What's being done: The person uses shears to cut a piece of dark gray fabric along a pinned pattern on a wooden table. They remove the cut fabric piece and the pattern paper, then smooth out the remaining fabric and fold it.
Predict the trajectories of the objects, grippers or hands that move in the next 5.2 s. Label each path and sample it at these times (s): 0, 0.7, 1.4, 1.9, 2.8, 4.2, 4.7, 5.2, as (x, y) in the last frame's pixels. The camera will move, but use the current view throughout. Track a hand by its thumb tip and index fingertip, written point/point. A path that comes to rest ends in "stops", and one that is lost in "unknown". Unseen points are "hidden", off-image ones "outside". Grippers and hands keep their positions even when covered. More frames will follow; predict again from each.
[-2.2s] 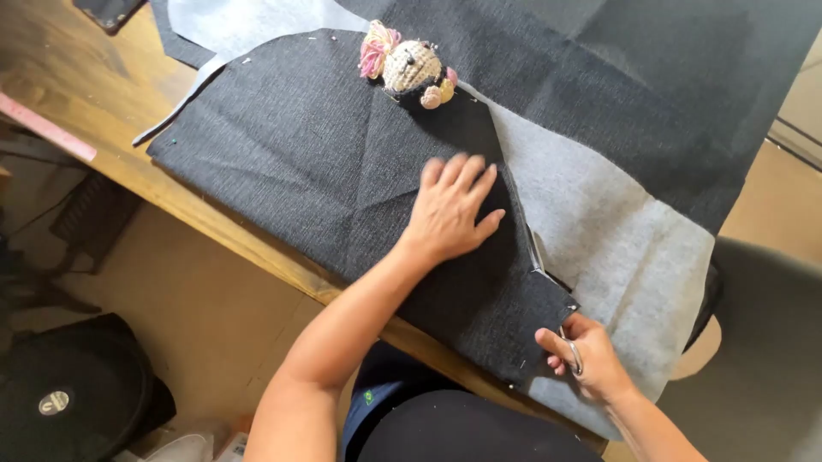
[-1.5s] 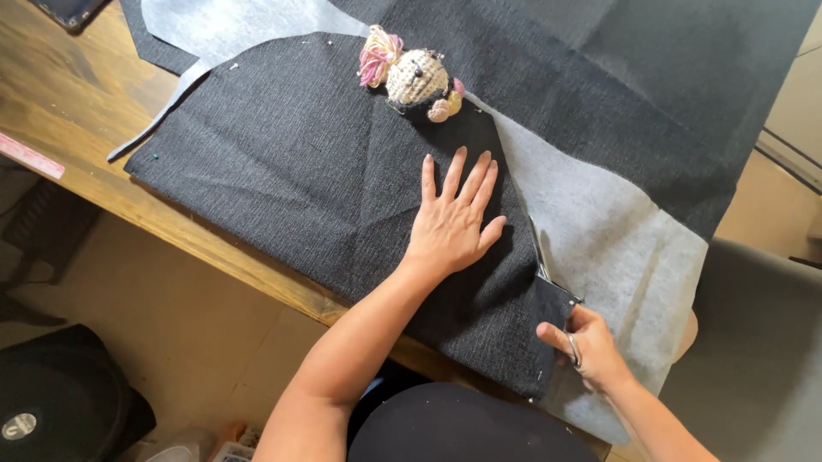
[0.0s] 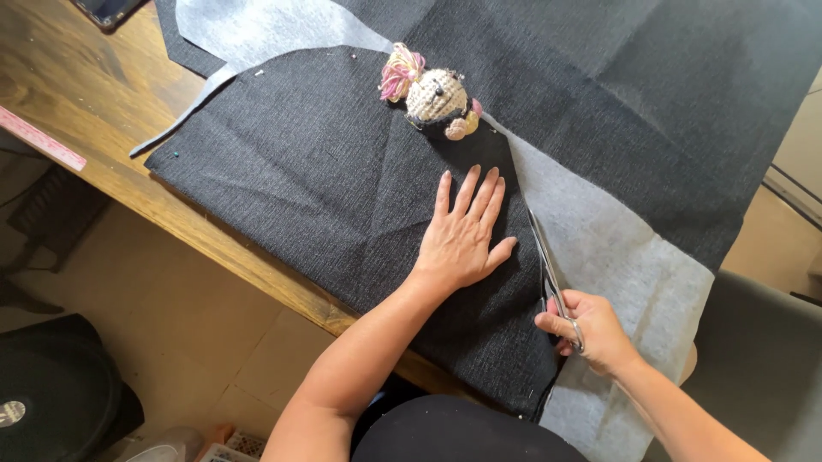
metal shears: (554, 282) (543, 262) (546, 264) (543, 247) (538, 223) (533, 176) (546, 153) (545, 150)
crocheted doll pincushion: (433, 99) (433, 99) outside outside stops
left hand: (515, 240)/(502, 181) (470, 195)/(474, 168) (498, 86)/(504, 1) (530, 239)/(496, 157) (528, 231)/(496, 156) (511, 207)/(490, 152) (483, 144)/(440, 92) (489, 144)/(428, 83)
right hand: (535, 318)/(547, 319) (523, 296)/(539, 297) (529, 294)/(550, 300) (524, 273)/(537, 276) (513, 252)/(529, 254) (515, 194)/(526, 207) (551, 185)/(555, 187) (556, 180)/(567, 182)

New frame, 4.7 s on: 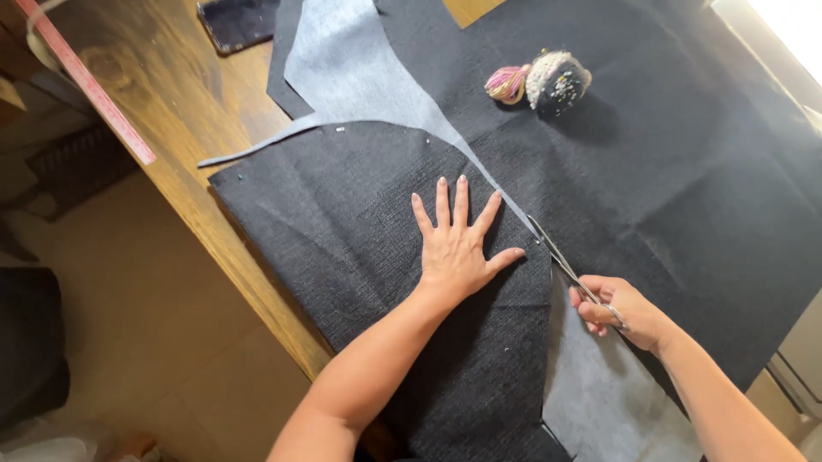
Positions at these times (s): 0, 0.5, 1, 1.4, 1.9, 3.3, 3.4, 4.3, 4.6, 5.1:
metal shears: (573, 276) (573, 273) (564, 259) (567, 262) (555, 245) (539, 222) (539, 222) (516, 189) (514, 184) (513, 179)
left hand: (523, 255)/(495, 194) (526, 254)/(487, 183) (527, 252)/(474, 180) (528, 253)/(479, 180) (527, 250)/(485, 182) (495, 226)/(450, 145) (497, 227)/(446, 144) (446, 202)/(421, 139) (445, 199)/(421, 135) (443, 199)/(417, 133)
right hand: (572, 308)/(574, 309) (578, 305)/(586, 308) (572, 298)/(576, 292) (572, 303)/(593, 299) (557, 286)/(576, 282) (543, 263)/(559, 258) (541, 262)/(556, 256) (520, 226)/(537, 216) (524, 229)/(536, 218) (524, 222)/(535, 210)

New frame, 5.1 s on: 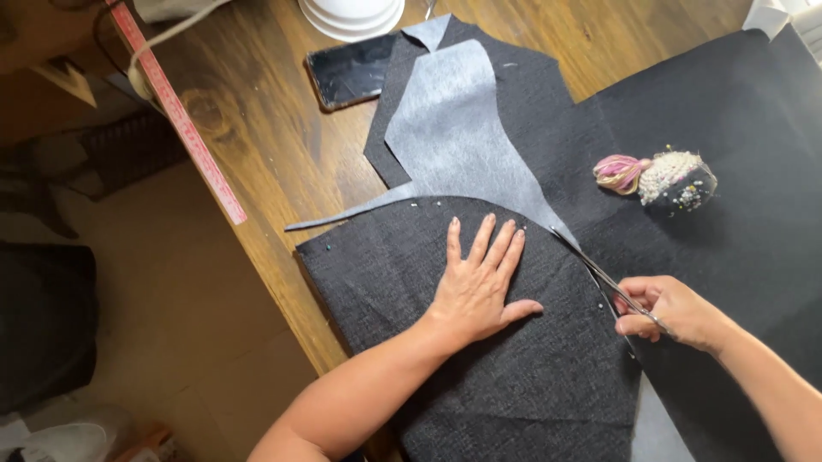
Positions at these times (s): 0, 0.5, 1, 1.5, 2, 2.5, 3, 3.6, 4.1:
metal shears: (606, 278) (606, 269) (597, 256) (583, 238) (568, 227) (553, 219) (536, 209) (521, 207) (511, 205)
left hand: (543, 309)/(522, 232) (546, 307)/(515, 225) (546, 307)/(512, 224) (543, 306)/(511, 223) (543, 306)/(514, 224) (533, 291)/(497, 220) (527, 300)/(495, 221) stops
right hand: (614, 329)/(629, 319) (617, 318)/(632, 306) (609, 304)/(622, 291) (604, 290)/(622, 268) (586, 277)/(596, 255) (574, 265)/(579, 241) (559, 255)/(555, 233) (539, 253)/(554, 213) (529, 256)/(534, 212)

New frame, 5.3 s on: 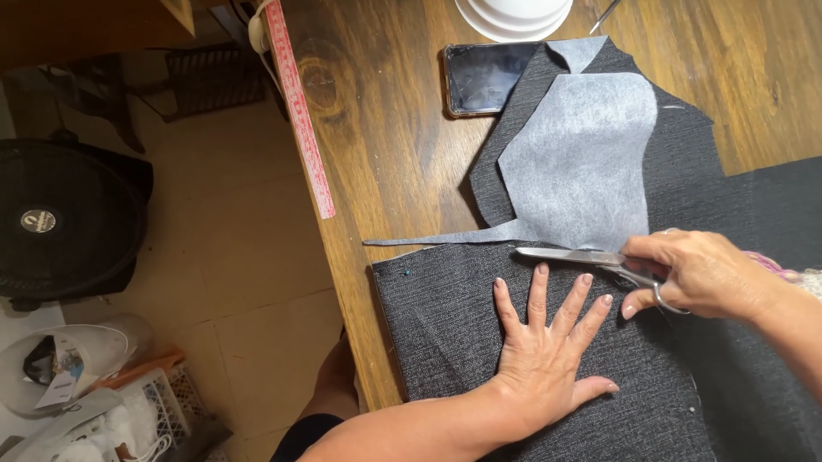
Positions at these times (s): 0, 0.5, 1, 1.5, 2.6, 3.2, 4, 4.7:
metal shears: (606, 262) (607, 263) (612, 261) (605, 258) (599, 249) (643, 388) (468, 280) (447, 244)
light gray pattern sheet: (578, 162) (578, 162) (578, 162) (578, 162) (578, 162) (578, 162) (583, 168) (590, 173)
left hand: (617, 392)/(610, 299) (616, 393)/(612, 299) (619, 393)/(611, 298) (619, 393)/(610, 299) (619, 391)/(611, 297) (538, 288)/(542, 278) (501, 210)/(518, 196) (517, 192)/(555, 217)
right hand: (621, 315)/(646, 274) (617, 327)/(633, 274) (629, 313)/(649, 274) (621, 309)/(642, 269) (617, 316)/(618, 245) outside/(630, 433) (460, 281)/(421, 267) (439, 243)/(404, 220)

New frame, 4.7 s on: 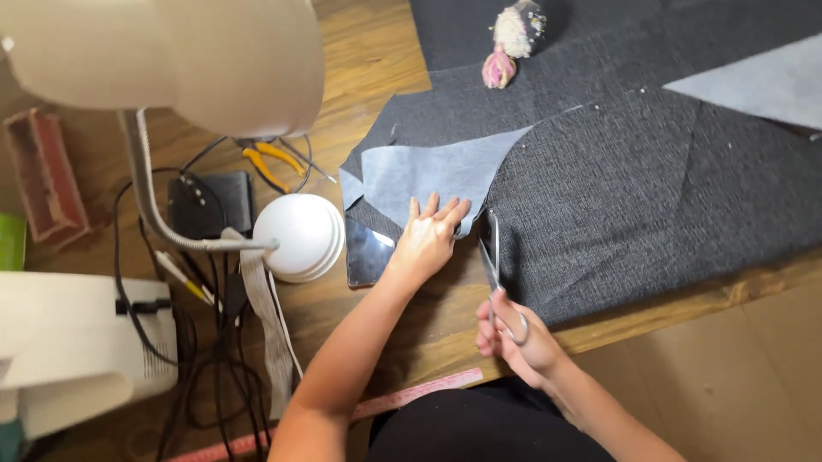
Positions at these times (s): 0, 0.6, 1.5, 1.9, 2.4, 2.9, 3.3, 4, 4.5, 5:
metal shears: (496, 282) (484, 232) (483, 224) (484, 221) (486, 207) (486, 211) (491, 193) (517, 244) (543, 269) (546, 276)
left hand: (450, 230)/(467, 203) (458, 230)/(465, 204) (457, 235)/(468, 207) (455, 235)/(470, 208) (448, 241)/(466, 210) (444, 245)/(465, 211) (445, 244)/(466, 211) (443, 215)/(456, 196) (438, 209)/(436, 203) (498, 282)/(489, 262)
right hand: (498, 289)/(478, 314) (466, 227)/(460, 251) (463, 218)/(465, 246) (462, 218)/(468, 245) (468, 197)/(468, 226) (465, 205)/(468, 231) (475, 181)/(471, 214) (496, 256)/(497, 277) (516, 275)/(522, 291) (521, 284)/(524, 301)

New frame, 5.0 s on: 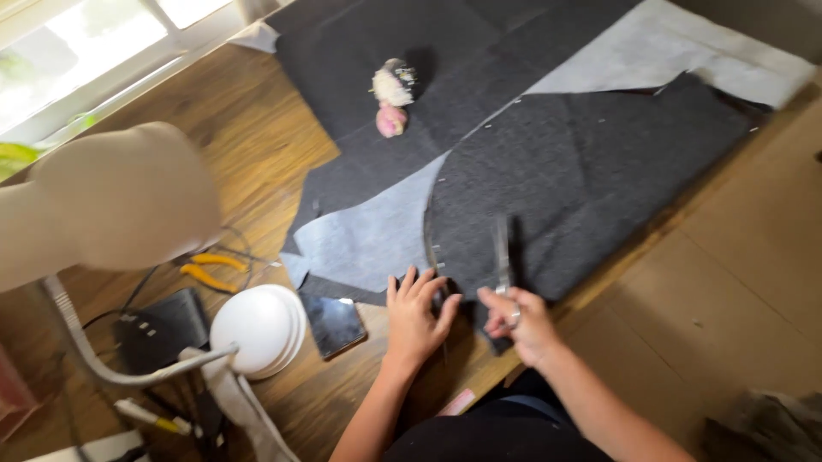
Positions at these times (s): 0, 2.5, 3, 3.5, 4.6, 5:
metal shears: (503, 276) hidden hidden (701, 64) (712, 57) (635, 112)
light gray pattern sheet: (372, 237) (391, 237) (398, 242) (381, 240) (503, 195) (502, 192)
left hand: (460, 298)/(446, 282) (492, 324)/(488, 347) (470, 276)/(456, 278) (446, 140)/(439, 154) (476, 58)/(469, 75) (467, 68)/(462, 85)

